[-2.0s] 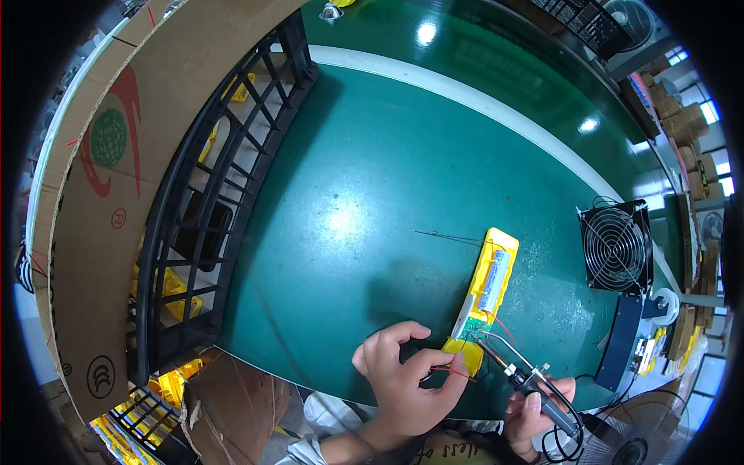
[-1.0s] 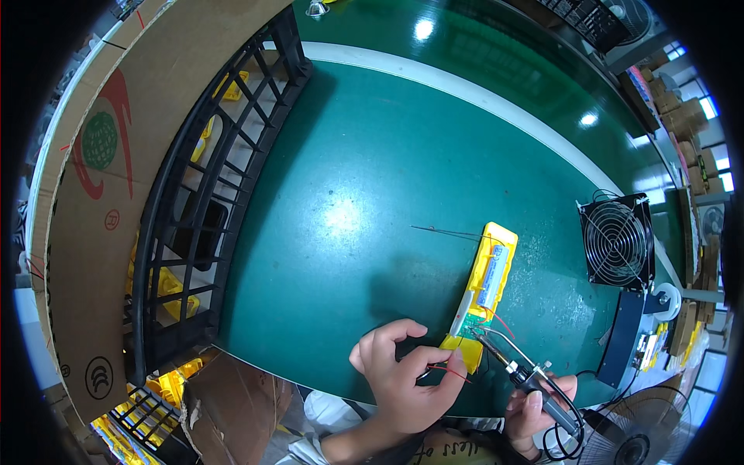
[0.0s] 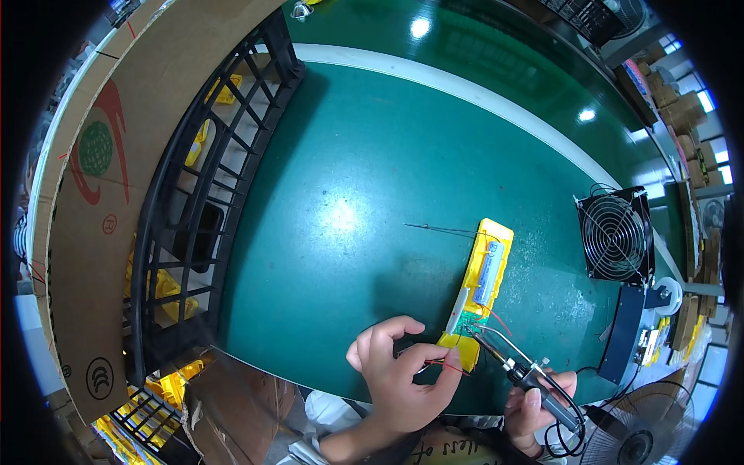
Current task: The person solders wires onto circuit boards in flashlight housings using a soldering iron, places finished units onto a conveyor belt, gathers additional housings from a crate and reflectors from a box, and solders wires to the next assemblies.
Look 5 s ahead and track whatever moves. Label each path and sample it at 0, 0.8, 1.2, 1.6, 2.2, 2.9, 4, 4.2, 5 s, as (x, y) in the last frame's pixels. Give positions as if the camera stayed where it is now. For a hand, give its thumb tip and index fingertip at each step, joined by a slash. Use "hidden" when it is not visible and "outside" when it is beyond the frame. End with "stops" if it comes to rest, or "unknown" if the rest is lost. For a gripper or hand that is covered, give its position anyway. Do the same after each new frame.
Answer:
right hand: (532, 391)/(545, 378) (531, 391)/(546, 377) (535, 393)/(548, 379) (543, 399)/(552, 387) (542, 406)/(556, 390) (535, 396)/(552, 382) stops

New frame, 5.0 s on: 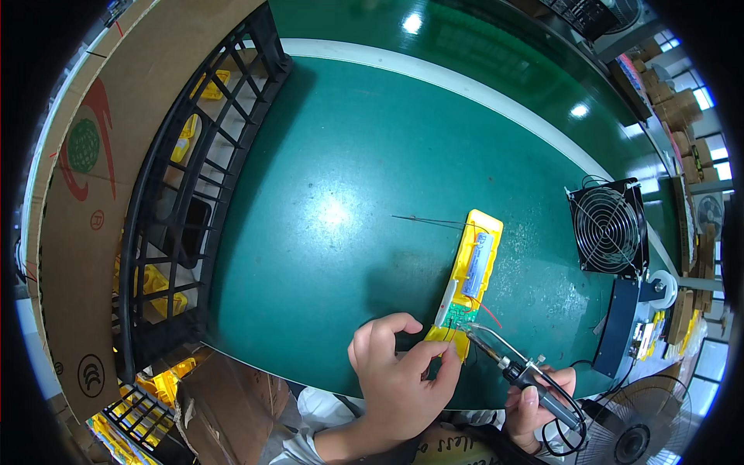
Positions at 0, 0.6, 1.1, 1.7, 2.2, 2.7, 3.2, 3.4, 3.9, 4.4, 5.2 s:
soldering iron: (523, 381) (526, 383) (525, 391) (558, 366) (533, 329) hidden hidden hidden hidden hidden (546, 283)
yellow flashlight housing: (468, 284) (468, 284) (468, 289) (486, 289) (442, 28) outside stops
yellow flashlight housing: hidden hidden hidden hidden hidden hidden hidden hidden (112, 417) (438, 271) (442, 311)
bunch of silver reflectors with wires: hidden hidden hidden (56, 328) (56, 328) (56, 328) (56, 328) (56, 328) (56, 328) (56, 328) (99, 275)
silver reflector with wires: hidden (421, 363) (436, 368) (455, 374) (431, 151) outside stops
right hand: (528, 388)/(545, 374) (530, 393)/(546, 377) (529, 401)/(546, 384) (558, 363)/(559, 361) (546, 352)/(547, 351) (558, 314)/(558, 317) (503, 295)/(507, 293) (500, 295)/(503, 290) (552, 299)/(553, 294) (581, 326)/(584, 321) (571, 314)/(566, 316)

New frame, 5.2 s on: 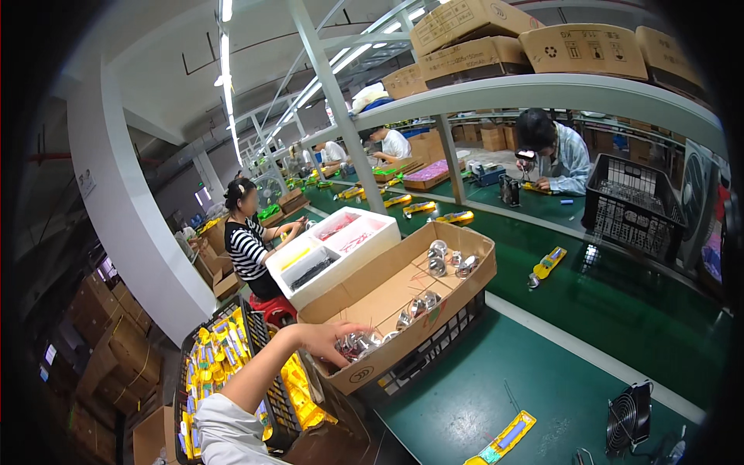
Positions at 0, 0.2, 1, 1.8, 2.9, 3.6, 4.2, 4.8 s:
soldering iron: (579, 460) (578, 459) (580, 461) outside outside outside stops
bunch of silver reflectors with wires: (357, 344) (366, 348) (318, 276) (460, 385) stops
left hand: (349, 367)/(370, 330) (358, 372)/(371, 345) (322, 276)/(317, 259) (455, 395)/(456, 356) outside/(454, 464) outside stops

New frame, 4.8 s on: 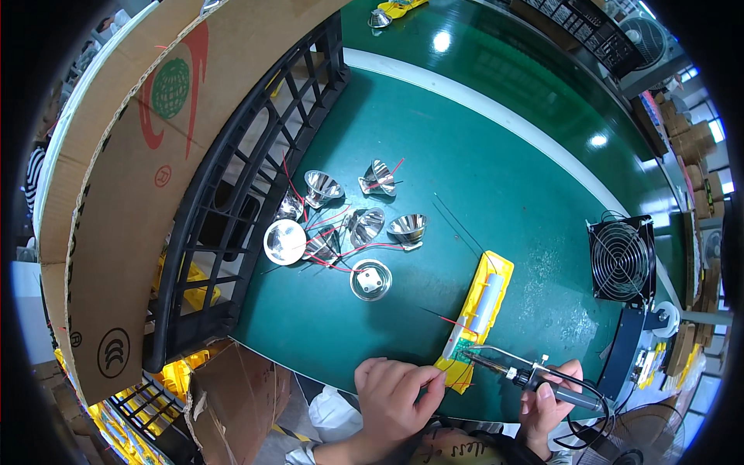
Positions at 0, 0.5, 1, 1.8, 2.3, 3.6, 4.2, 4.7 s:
soldering iron: (537, 384) (536, 385) (560, 396) (552, 394) (541, 392) stops
silver reflector with wires: hidden hidden (415, 384) (410, 400) (411, 389) stops
left hand: (435, 374)/(433, 376) (433, 373)/(431, 376) (436, 383)/(437, 377) (435, 384)/(439, 383) (442, 385)/(443, 380) stops
right hand: (545, 383)/(553, 377) (545, 384)/(552, 377) (569, 396)/(573, 386) (560, 395)/(565, 388) (550, 391)/(557, 385) stops

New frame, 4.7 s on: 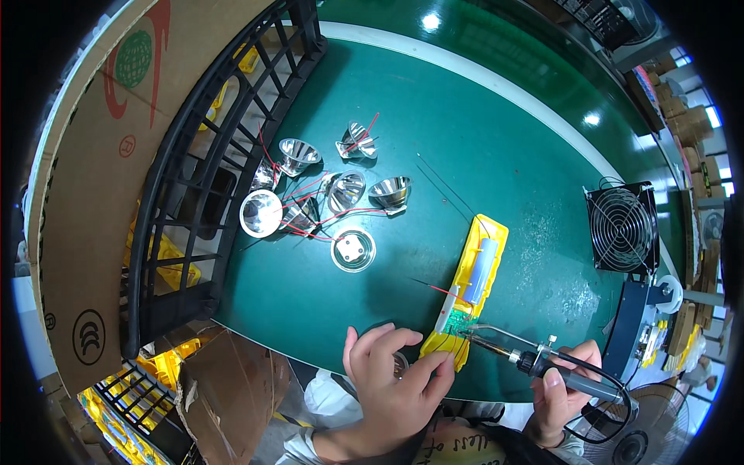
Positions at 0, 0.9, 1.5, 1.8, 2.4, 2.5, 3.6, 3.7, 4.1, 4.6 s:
soldering iron: (542, 367) (555, 370) (581, 349) (588, 326) hidden hidden (583, 303) (591, 319) (604, 342) (601, 352)
yellow flashlight housing: (470, 291) (470, 291) (490, 217) (482, 34) outside stops
yellow flashlight housing: hidden hidden hidden hidden hidden hidden (367, 343) (454, 281) (483, 278) (483, 278)
silver reflector with wires: (399, 365) (401, 367) (439, 203) (455, 94) outside stops
left hand: (440, 365)/(440, 359) (435, 362)/(435, 359) (464, 296)/(448, 268) (477, 70)/(461, 55) (503, 193)/(493, 137) (173, 375)/(147, 352) (382, 365)/(330, 334) (456, 308)/(420, 274) (392, 254)/(372, 227) (377, 215)/(375, 209)
right hand: (550, 368)/(562, 360) (569, 368)/(576, 361) (593, 347)/(591, 343) (591, 327)/(588, 330) (583, 293)/(582, 296) (585, 286)/(585, 289) (588, 312)/(586, 313) (592, 327)/(592, 328) (605, 351)/(609, 351) (607, 354)/(605, 356)

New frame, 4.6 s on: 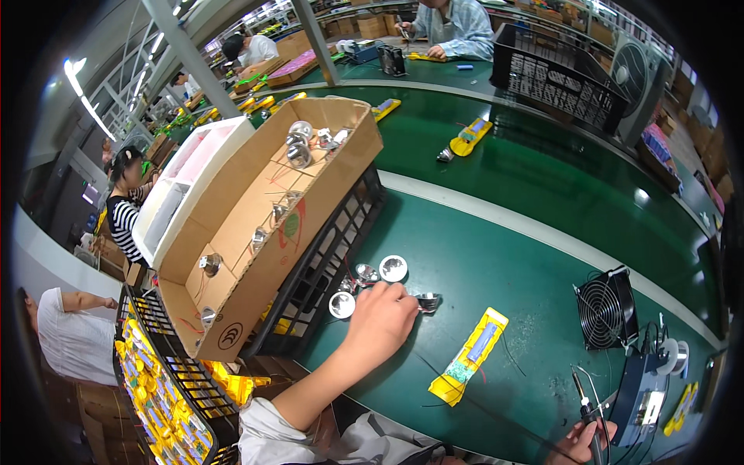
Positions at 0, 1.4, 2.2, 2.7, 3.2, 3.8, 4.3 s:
soldering iron: (589, 418) (544, 373) (534, 377) stops
left hand: (412, 312)/(411, 309) (450, 391)/(450, 383) stops
right hand: (594, 420)/(595, 422) (549, 366)/(561, 365) (537, 372)/(551, 370) stops

